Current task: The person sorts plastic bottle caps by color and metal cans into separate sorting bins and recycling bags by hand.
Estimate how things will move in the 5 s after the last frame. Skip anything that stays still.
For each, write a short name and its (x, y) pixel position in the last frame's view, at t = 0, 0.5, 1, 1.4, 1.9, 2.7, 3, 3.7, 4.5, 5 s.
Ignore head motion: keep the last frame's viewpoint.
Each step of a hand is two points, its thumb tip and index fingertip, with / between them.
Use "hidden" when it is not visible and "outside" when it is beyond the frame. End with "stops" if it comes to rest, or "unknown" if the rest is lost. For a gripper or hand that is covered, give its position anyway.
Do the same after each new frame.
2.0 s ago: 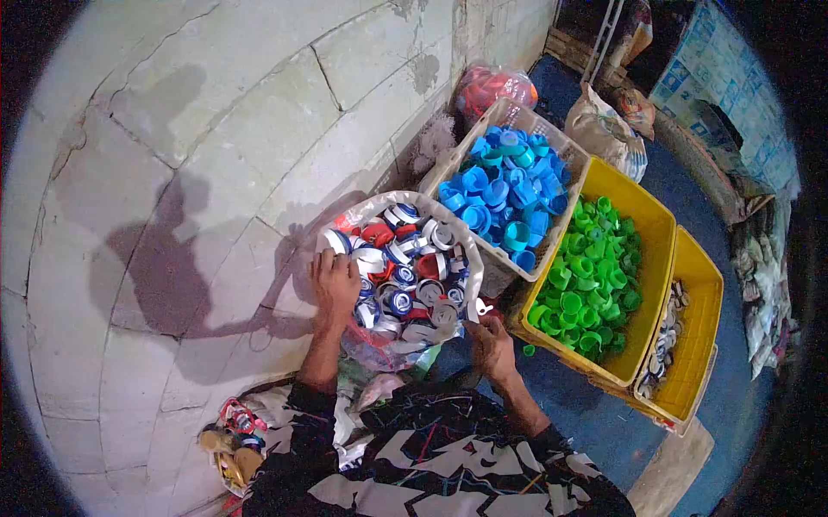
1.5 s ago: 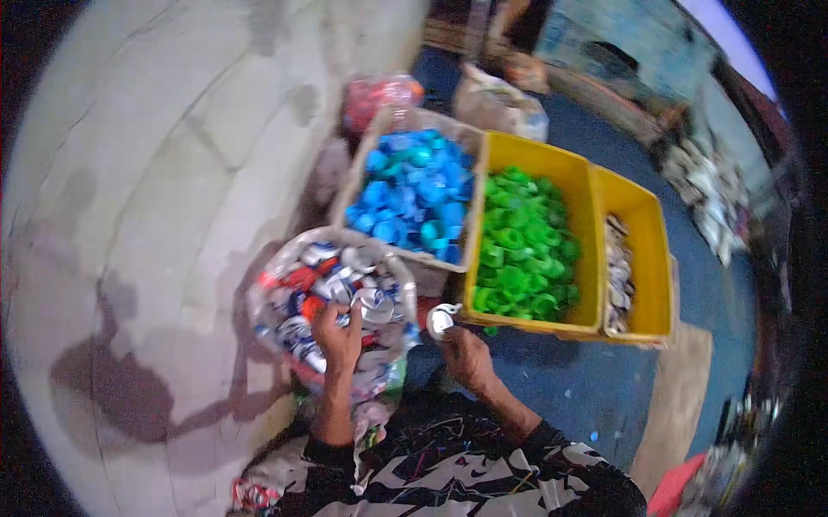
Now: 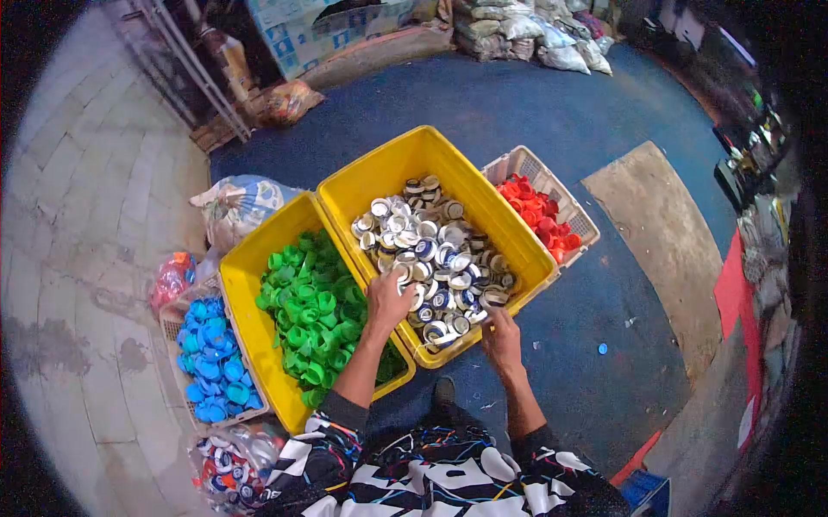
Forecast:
orange plastic cap: hidden hidden (222, 486) (222, 486) (215, 474) (215, 504) (227, 486) (462, 322) hidden hidden
red plastic cap: hidden hidden (223, 472) (231, 462) (229, 476) (219, 483) (220, 479) (512, 328) hidden hidden
left hand: (413, 285)/(403, 276) (288, 419)/(291, 430) outside (231, 507)/(228, 507) (226, 479)/(217, 476) (215, 514)/(212, 510) (225, 496)/(221, 489) (456, 332)/(456, 325) (533, 216)/(526, 218) (422, 304)/(419, 309)
right hand: (488, 324)/(487, 310) (363, 377)/(356, 367) (242, 475)/(240, 473) (242, 462)/(238, 458) (241, 473)/(232, 462) (241, 486)/(234, 485) (245, 483)/(238, 483) (508, 351)/(509, 341) (574, 253)/(577, 240) (519, 282)/(517, 269)

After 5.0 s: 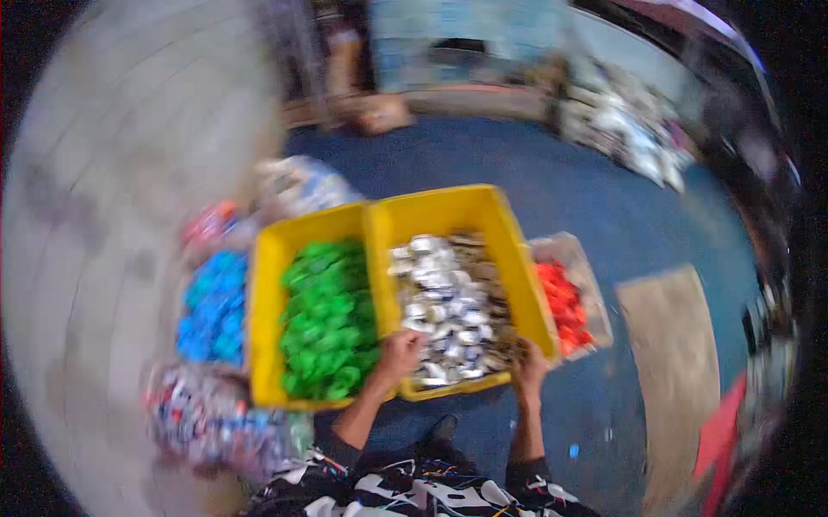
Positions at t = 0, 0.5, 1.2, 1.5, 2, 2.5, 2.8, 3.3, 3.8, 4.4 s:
left hand: (425, 337)/(421, 341) (204, 434)/(207, 437) (191, 465)/(193, 465) (174, 451)/(169, 451) (176, 445)/(172, 442) (176, 442)/(170, 436) (171, 439)/(162, 435) (170, 443)/(161, 439) (183, 445)/(171, 435) (177, 442)/(171, 438)
right hand: (517, 352)/(519, 341) (259, 421)/(250, 410) (185, 435)/(175, 430) (185, 431)/(169, 411) (194, 428)/(181, 407) (189, 426)/(187, 412) (193, 422)/(193, 415) (177, 426)/(181, 424) (184, 416)/(187, 420) (171, 427)/(173, 419)

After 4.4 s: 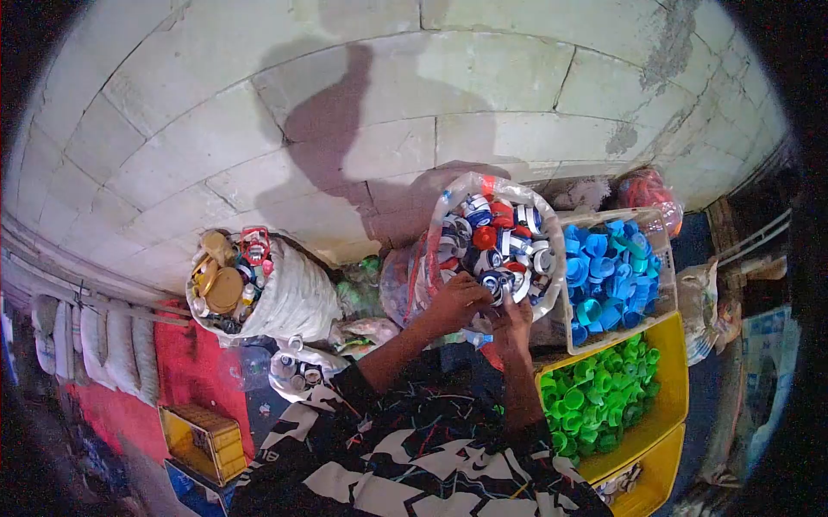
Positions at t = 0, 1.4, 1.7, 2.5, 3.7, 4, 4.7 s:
bunch of white and navy caps: (507, 284) (529, 281) (520, 279) (526, 284) outside outside hidden
white cap with pull tab: hidden hidden hidden (463, 251) (614, 509) (616, 507) hidden
left hand: (483, 308)/(487, 299) (476, 277)/(474, 258) (491, 284)/(485, 255) (449, 239)/(462, 234) outside/(621, 505) outside/(615, 503) (560, 398)/(556, 386)
right hand: (506, 296)/(507, 282) (519, 280)/(528, 272) (515, 280)/(525, 268) (535, 284)/(541, 275) outside outside (591, 454)/(597, 448)

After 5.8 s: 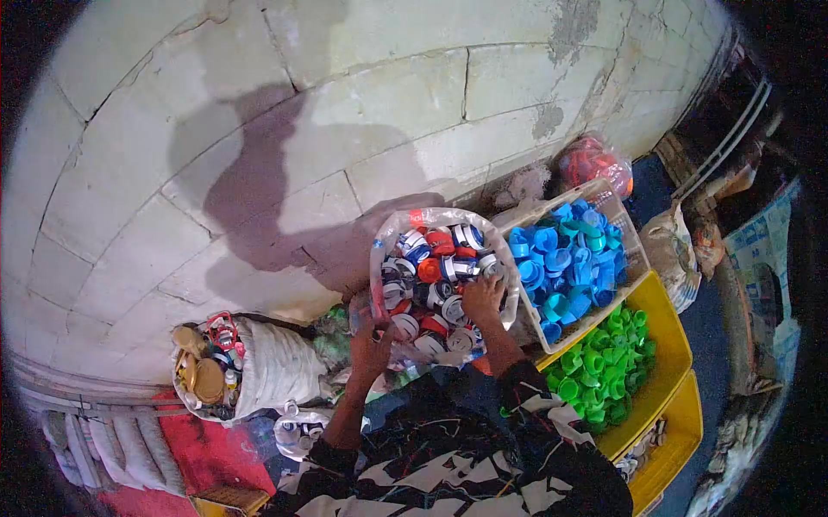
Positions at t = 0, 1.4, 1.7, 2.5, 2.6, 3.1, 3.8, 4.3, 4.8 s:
orange plastic cap: (430, 270) (507, 303) (522, 319) (605, 475) (613, 491) outside hidden hidden hidden
red-orange plastic cap: hidden (432, 263) (437, 269) (594, 456) (612, 473) outside hidden hidden hidden
left hand: (393, 328)/(387, 325) (436, 270)/(428, 265) (437, 284)/(431, 279) (585, 466)/(587, 461) (604, 483)/(607, 479) outside outside/(628, 515) (553, 494)/(551, 490) (492, 457)/(486, 453)
right hand: (467, 294)/(472, 289) (517, 318)/(517, 310) (519, 341)/(525, 329) (590, 484)/(595, 481) (598, 500)/(604, 496) outside unknown

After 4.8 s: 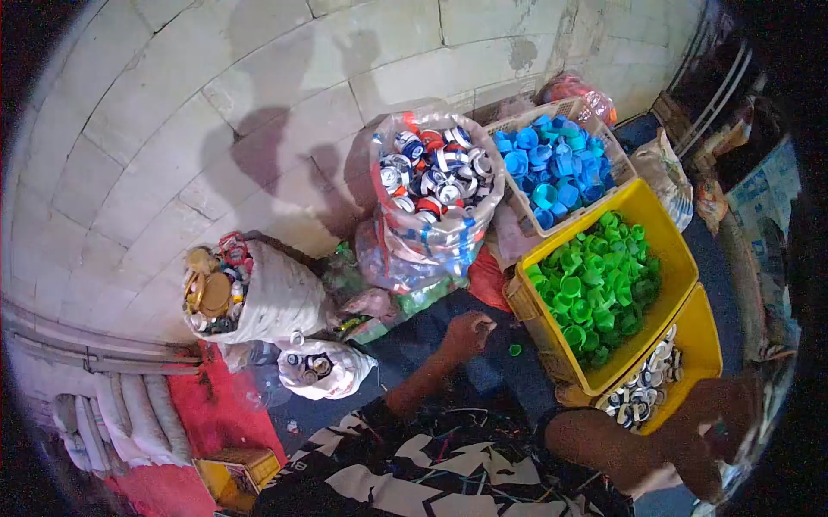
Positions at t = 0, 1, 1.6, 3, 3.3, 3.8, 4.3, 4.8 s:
white plastic cap: hidden hidden hidden (418, 169) (405, 181) (414, 173) (529, 209) (689, 362)
white and navy cap: hidden hidden hidden (454, 146) (453, 158) (462, 161) (583, 249) (688, 385)
left hand: (494, 327)/(488, 325) (428, 196)/(423, 200) (434, 165)/(432, 159) (410, 171)/(405, 175) (397, 183)/(396, 187) (405, 174)/(404, 178) (518, 207)/(513, 204) (690, 356)/(683, 353)
right hand: (665, 452)/(669, 429) (460, 158)/(456, 141) (473, 185)/(470, 175) (464, 169)/(455, 160) (455, 180)/(453, 176) (473, 153)/(476, 148) (588, 251)/(607, 247) (678, 402)/(694, 393)

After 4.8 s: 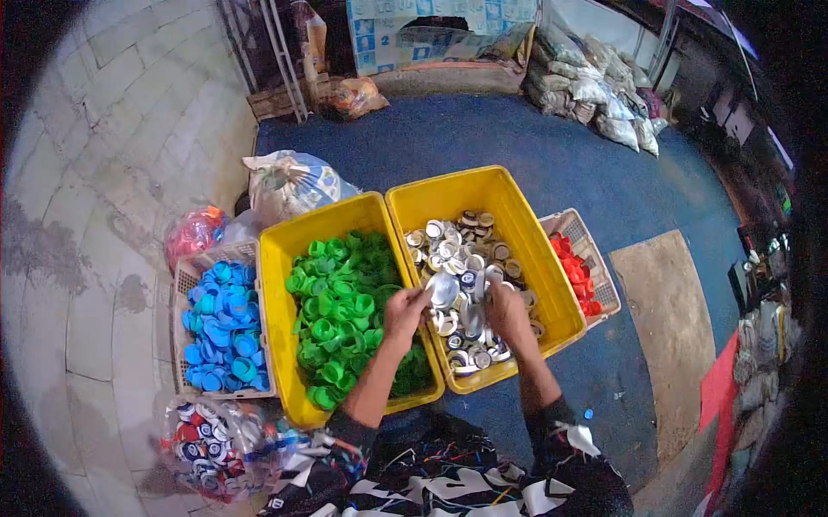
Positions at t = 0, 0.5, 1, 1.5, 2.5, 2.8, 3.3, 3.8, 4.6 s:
clear plastic bag of mixed caps: (217, 446) (217, 446) (217, 446) (216, 444) (220, 465) (227, 457) (238, 457) (246, 455) (238, 454)
left hand: (431, 292)/(427, 294) (355, 320)/(363, 327) (198, 484)/(200, 482) (181, 471)/(185, 481) (182, 489)/(181, 489) (183, 478)/(175, 479) (186, 466)/(187, 466) (192, 476)/(187, 481) (225, 498)/(220, 497)
right hand: (489, 303)/(489, 276) (458, 271)/(462, 256) (233, 399)/(228, 392) (175, 408)/(168, 397) (168, 437)/(160, 425) (180, 425)/(174, 422) (171, 427)/(182, 424) (186, 409)/(187, 400) (213, 418)/(209, 407)

